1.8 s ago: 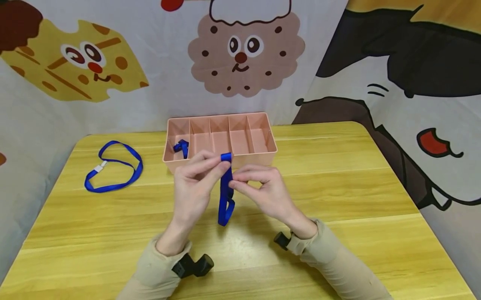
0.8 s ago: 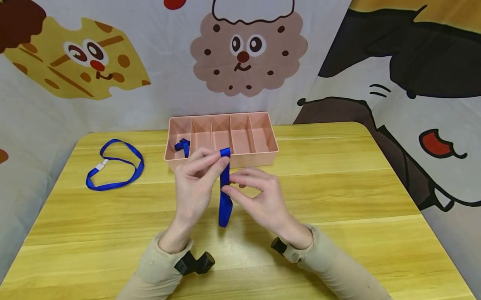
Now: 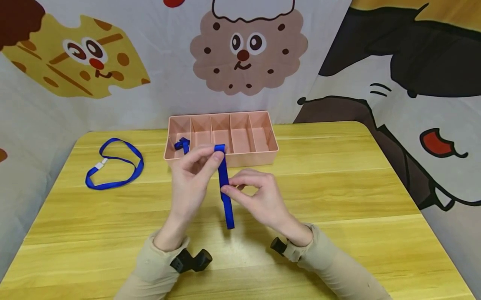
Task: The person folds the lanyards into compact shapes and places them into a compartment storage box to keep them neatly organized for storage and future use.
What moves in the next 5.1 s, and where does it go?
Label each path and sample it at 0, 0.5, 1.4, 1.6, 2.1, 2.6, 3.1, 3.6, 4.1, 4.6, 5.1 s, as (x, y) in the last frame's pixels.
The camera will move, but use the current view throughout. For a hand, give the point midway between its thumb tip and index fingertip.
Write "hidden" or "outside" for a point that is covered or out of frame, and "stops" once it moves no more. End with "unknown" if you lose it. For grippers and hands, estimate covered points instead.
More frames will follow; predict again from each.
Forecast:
blue lanyard with white clip: (225, 185) (223, 184) (210, 180) (205, 178) (214, 180) (224, 183) (224, 176) (226, 176) (236, 174) (250, 188) (238, 181)
left hand: (223, 153) (214, 147) (190, 134) (182, 131) (206, 146) (217, 151) (200, 142) (203, 144) (203, 134) (237, 162) (230, 157)
right hand: (224, 190) (223, 192) (219, 205) (219, 208) (215, 203) (218, 192) (223, 187) (227, 184) (235, 179) (239, 178) (235, 184)

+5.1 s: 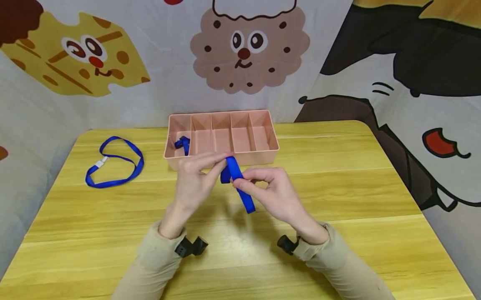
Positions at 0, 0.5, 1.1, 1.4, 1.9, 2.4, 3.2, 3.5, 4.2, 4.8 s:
blue lanyard with white clip: (238, 181) (246, 181) (257, 177) (258, 175) stops
left hand: (230, 157) (240, 159) (253, 168) (255, 168) (258, 170) (260, 171) (262, 174) (263, 176) stops
right hand: (235, 184) (243, 173) (255, 158) (257, 156) (261, 153) (262, 153) (260, 155) (263, 156) (262, 156) (265, 152)

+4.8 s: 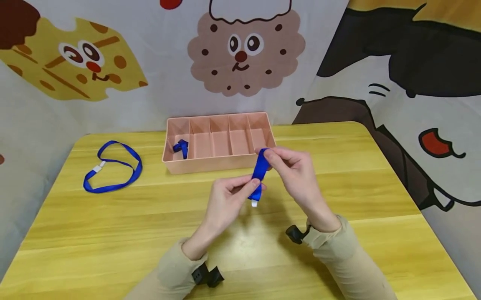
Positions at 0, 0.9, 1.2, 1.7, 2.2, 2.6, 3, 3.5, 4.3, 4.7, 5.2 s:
blue lanyard with white clip: (259, 175) (257, 173) (254, 173) (254, 171) (254, 170) (253, 174) (252, 176) (248, 179) (247, 177) (238, 167) (238, 167)
left hand: (262, 180) (259, 180) (255, 178) (255, 177) (255, 177) (253, 176) (251, 175) (249, 174) (247, 170) (237, 163) (238, 162)
right hand: (263, 154) (261, 163) (257, 164) (257, 161) (258, 163) (258, 163) (257, 164) (255, 169) (254, 165) (243, 167) (242, 167)

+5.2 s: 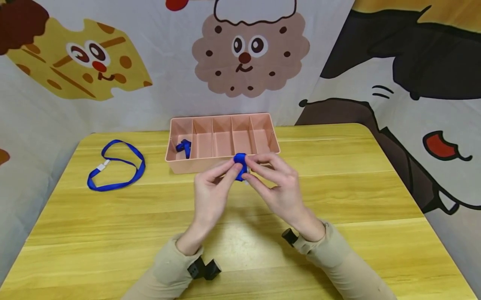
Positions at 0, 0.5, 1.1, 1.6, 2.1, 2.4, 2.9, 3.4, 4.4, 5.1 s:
blue lanyard with white clip: (240, 167) (241, 166) (240, 169) (241, 169) (241, 169) (242, 170) (229, 162) (221, 158) (186, 154) (186, 139)
left hand: (240, 162) (238, 159) (240, 161) (241, 162) (242, 162) (241, 162) (229, 155) (220, 151) (183, 148) (187, 130)
right hand: (245, 167) (246, 166) (247, 169) (247, 169) (246, 171) (246, 170) (273, 144) (281, 142) stops

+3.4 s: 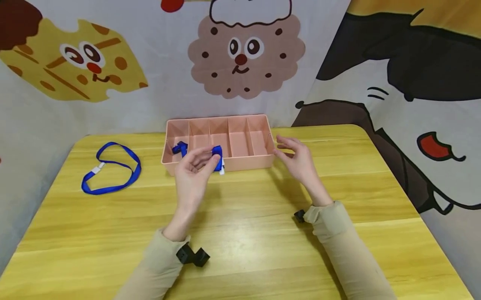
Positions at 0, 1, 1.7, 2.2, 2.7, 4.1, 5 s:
blue lanyard with white clip: (218, 159) (182, 156) (182, 140) (179, 116) (200, 124) (202, 144) (204, 152)
left hand: (216, 152) (179, 150) (183, 132) (184, 110) (204, 119) (205, 140) (207, 145)

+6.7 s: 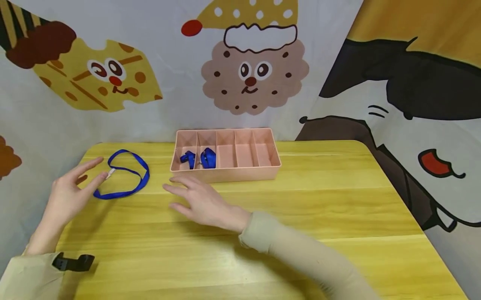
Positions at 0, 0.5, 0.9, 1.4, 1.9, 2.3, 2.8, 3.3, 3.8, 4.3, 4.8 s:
blue lanyard with white clip: (122, 175) (122, 175) (121, 175) (126, 180) (151, 193) (186, 205) (236, 205) (241, 202) (242, 206) (245, 204) (251, 202)
left hand: (103, 165) (99, 173) (98, 178) (108, 186) (133, 200) (171, 210) (209, 209) (204, 206) (222, 206) (238, 219) (233, 206)
right hand: (167, 195) (143, 187) (134, 189) (140, 196) (167, 212) (208, 221) (255, 219) (269, 211) (268, 208) (271, 207) (276, 200)

